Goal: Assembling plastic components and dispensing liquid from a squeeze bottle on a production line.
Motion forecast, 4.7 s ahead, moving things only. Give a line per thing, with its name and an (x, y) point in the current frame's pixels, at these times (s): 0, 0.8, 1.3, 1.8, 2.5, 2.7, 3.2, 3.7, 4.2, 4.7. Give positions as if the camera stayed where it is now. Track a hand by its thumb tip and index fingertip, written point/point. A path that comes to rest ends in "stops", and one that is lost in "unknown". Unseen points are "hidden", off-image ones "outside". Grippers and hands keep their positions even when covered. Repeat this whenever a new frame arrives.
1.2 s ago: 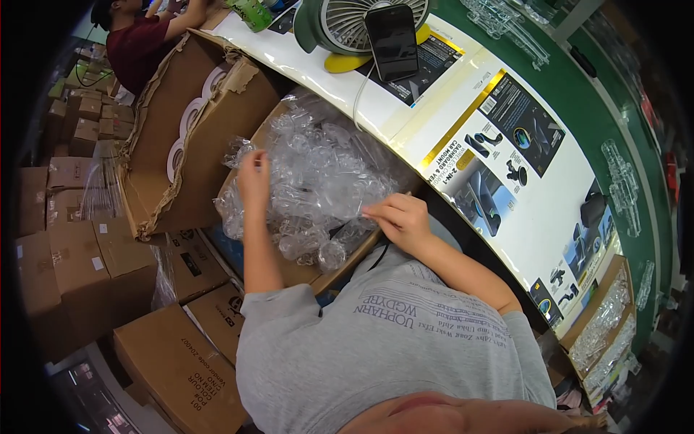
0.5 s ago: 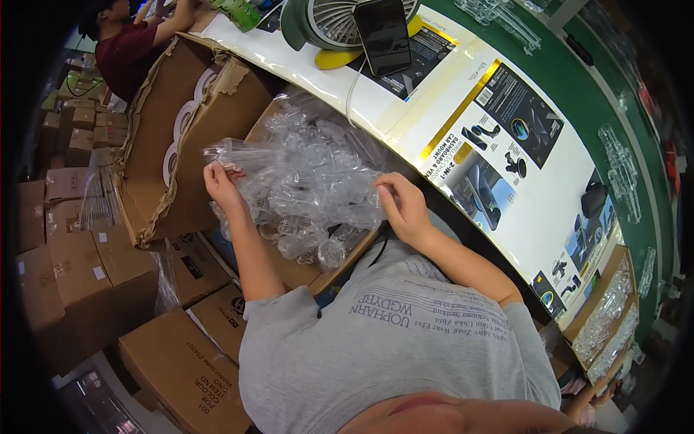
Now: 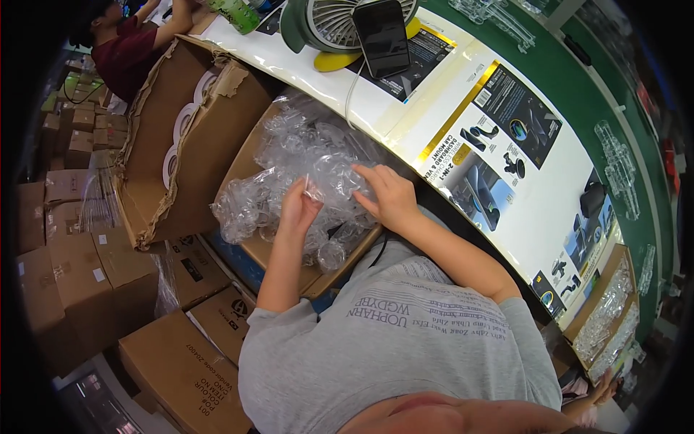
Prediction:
large clear plastic bag: (298, 190) (305, 192) (297, 197) (297, 202) (291, 199) (306, 190) (312, 192) (300, 188) (311, 194) (324, 190)
left hand: (306, 174)/(314, 173) (245, 205)/(246, 195) (311, 172)/(312, 175) (233, 229)/(236, 221) (251, 195)/(254, 187) (298, 204)/(304, 197) (243, 225)/(241, 212) (270, 189)/(262, 194) (285, 202)/(284, 202) (267, 206)/(265, 207)
right hand: (360, 192)/(354, 171) (374, 182)/(380, 180) (343, 193)/(339, 176) (341, 189)/(343, 186) (331, 205)/(328, 177) (340, 205)/(340, 192) (345, 193)/(348, 190) (331, 211)/(327, 194) (340, 193)/(347, 190) (348, 174)/(352, 160)

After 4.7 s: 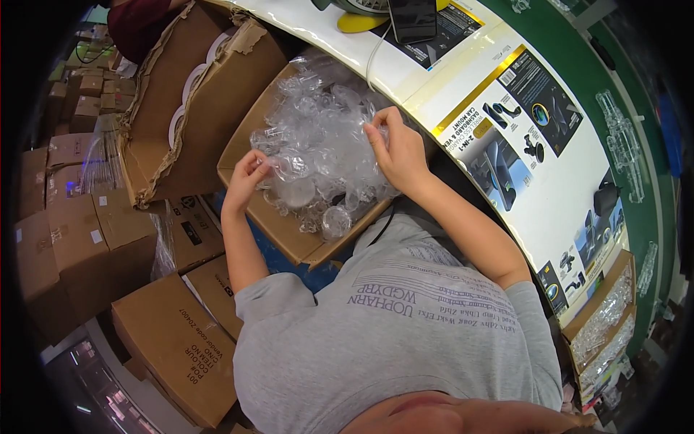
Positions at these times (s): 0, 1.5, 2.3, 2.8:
large clear plastic bag: (334, 152) (283, 149) (313, 159) (324, 159)
left hand: (273, 167)/(271, 168) (251, 189)/(252, 189) (276, 169)/(279, 173) (281, 104)/(285, 97)
right hand: (362, 135)/(367, 121) (308, 124)/(319, 121) (335, 171)/(348, 168) (341, 181)/(352, 177)

